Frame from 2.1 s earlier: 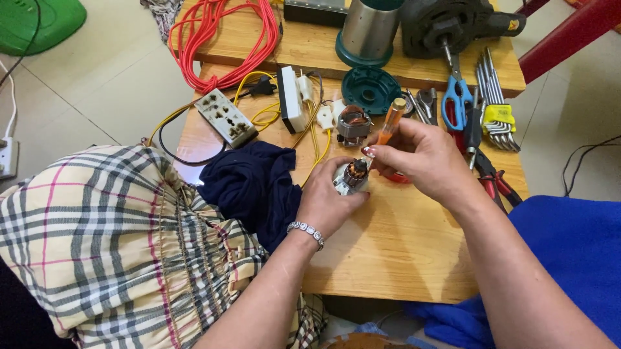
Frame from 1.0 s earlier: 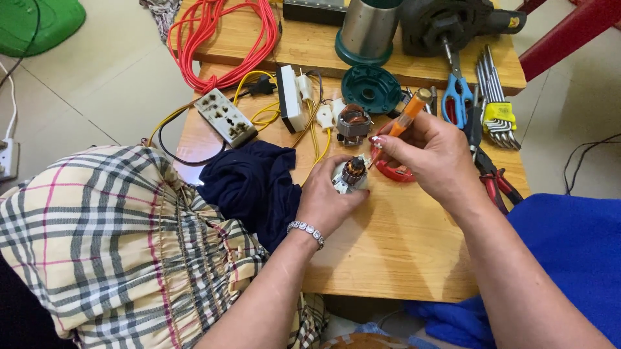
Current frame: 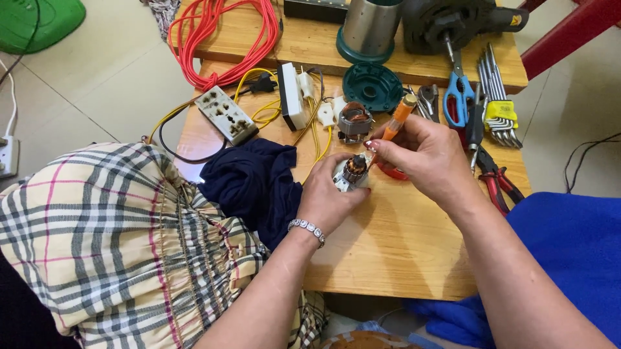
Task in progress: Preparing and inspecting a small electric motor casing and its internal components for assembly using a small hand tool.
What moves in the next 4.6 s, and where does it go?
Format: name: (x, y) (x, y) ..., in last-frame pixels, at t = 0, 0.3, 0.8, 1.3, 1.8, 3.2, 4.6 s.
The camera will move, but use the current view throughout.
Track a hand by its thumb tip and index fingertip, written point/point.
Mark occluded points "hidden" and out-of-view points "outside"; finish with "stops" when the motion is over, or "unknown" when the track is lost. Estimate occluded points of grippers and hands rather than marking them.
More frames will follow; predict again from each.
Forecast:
right hand: (375, 147)/(377, 137) (375, 145)/(377, 136) (376, 148)/(380, 139) (379, 148)/(377, 137) (384, 142)/(380, 137) (384, 136)/(379, 122) (383, 141)/(381, 115)

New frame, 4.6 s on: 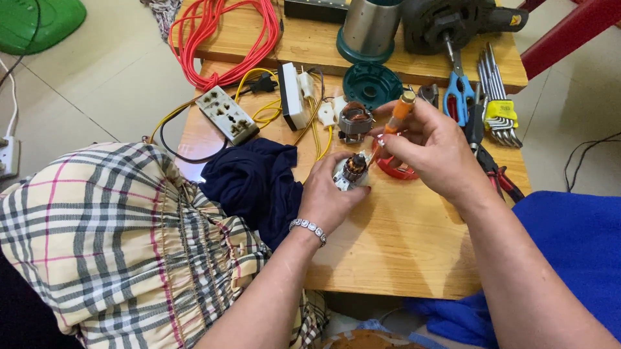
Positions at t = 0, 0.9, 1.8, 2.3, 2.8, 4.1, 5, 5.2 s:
right hand: (384, 140)/(382, 115) (388, 136)/(384, 122) (387, 137)/(388, 118) (383, 138)/(391, 125) (388, 128)/(388, 117) (390, 132)/(397, 113) (385, 136)/(389, 121) (387, 137)/(388, 128)

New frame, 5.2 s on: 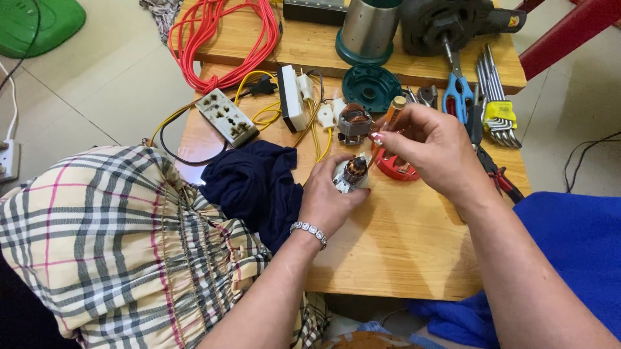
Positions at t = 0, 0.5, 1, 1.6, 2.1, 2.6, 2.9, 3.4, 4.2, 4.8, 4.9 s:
orange tester screwdriver: (387, 127) (391, 127) (393, 131) (393, 130) (399, 130) (396, 126) (398, 127) (421, 113) (417, 115) (382, 163) (381, 169)
motor armature with white gear housing: (352, 172) (352, 172) (352, 173) (352, 171) (351, 173) (352, 172) (350, 172) (347, 171) (348, 170) (339, 163) (338, 164)
left hand: (368, 193)/(352, 156) (369, 193)/(352, 156) (369, 193)/(352, 158) (369, 192)/(351, 157) (369, 193)/(352, 158) (369, 192)/(351, 157) (370, 190)/(351, 155) (377, 188)/(348, 153) (332, 140)/(338, 145) (351, 158)/(329, 137) (354, 161)/(329, 137)
right hand: (385, 139)/(386, 130) (381, 139)/(382, 128) (382, 143)/(388, 128) (383, 140)/(381, 113) (390, 134)/(384, 124) (385, 137)/(384, 124) (382, 135)/(394, 122) (408, 107)/(420, 111) (444, 113)/(433, 108) (386, 179)/(388, 155) (386, 186)/(386, 165)

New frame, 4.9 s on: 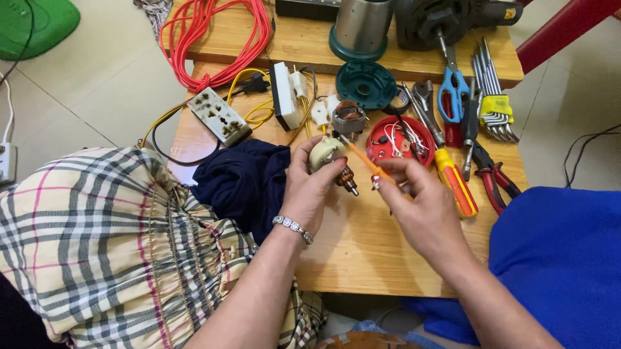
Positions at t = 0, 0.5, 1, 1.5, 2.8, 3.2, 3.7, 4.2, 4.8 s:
orange tester screwdriver: (375, 168) (376, 186) (373, 184) (372, 184) (370, 184) (370, 183) (394, 169) (404, 168) (387, 169)
motor armature with white gear housing: (333, 163) (331, 165) (332, 167) (333, 166) (337, 170) (336, 168) (341, 158) (356, 159) (351, 169)
left hand: (348, 160)/(324, 137) (350, 167)/(330, 136) (345, 168)/(327, 137) (347, 169)/(328, 138) (352, 175)/(334, 142) (349, 171)/(332, 139) (348, 159)/(330, 133) (365, 167)/(342, 133) (341, 152)/(340, 142)
right hand: (380, 185)/(380, 163) (381, 197)/(377, 183) (379, 195)/(377, 181) (376, 195)/(373, 182) (376, 196)/(371, 181) (372, 194)/(368, 180) (384, 174)/(383, 181) (370, 176)/(392, 177) (362, 188)/(380, 179)

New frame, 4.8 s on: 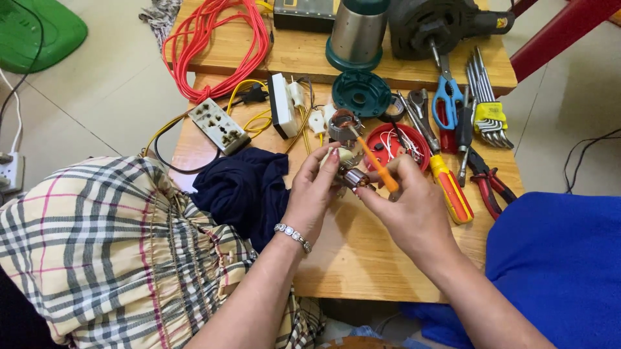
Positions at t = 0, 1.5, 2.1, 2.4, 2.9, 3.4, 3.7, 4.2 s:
orange tester screwdriver: (381, 171) (360, 182) (358, 188) (360, 189) (354, 185) (348, 185) (352, 184) (375, 197)
motor armature with white gear housing: (346, 171) (328, 174) (328, 173) (328, 174) (327, 172) (328, 177) (330, 176) (333, 172)
left hand: (336, 155)/(337, 145) (314, 149)/(314, 144) (315, 148)/(314, 142) (315, 149)/(314, 143) (314, 145)/(320, 141) (316, 152)/(321, 145) (314, 148)/(321, 144) (304, 160)/(328, 168)
right hand: (357, 190)/(374, 180) (364, 190)/(360, 178) (366, 186)/(356, 180) (368, 183)/(361, 176) (357, 196)/(348, 179) (357, 197)/(348, 185) (363, 192)/(353, 179) (376, 210)/(372, 188)

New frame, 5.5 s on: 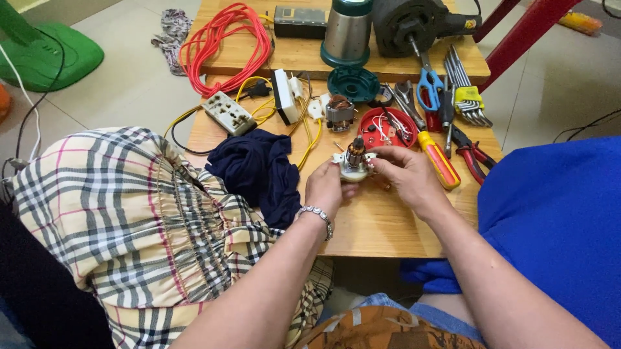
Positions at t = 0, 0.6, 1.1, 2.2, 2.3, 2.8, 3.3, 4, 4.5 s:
motor armature with white gear housing: (354, 162) (355, 168) (355, 160) (356, 155) (356, 155) (354, 157) (355, 163) (374, 151) (377, 149)
left hand: (334, 165)/(332, 159) (333, 176)/(339, 157) (327, 177)/(336, 158) (338, 164)/(332, 160) (341, 167)/(333, 162) (356, 179)/(339, 151) (365, 186)/(346, 155) (381, 178)/(361, 143) (385, 172)/(363, 142)
right hand: (370, 165)/(371, 152) (367, 173)/(370, 153) (371, 167)/(371, 153) (373, 162)/(374, 151) (371, 163)/(371, 151) (370, 163)/(369, 151) (359, 169)/(367, 139) (381, 146)/(384, 138) (382, 140)/(385, 145)

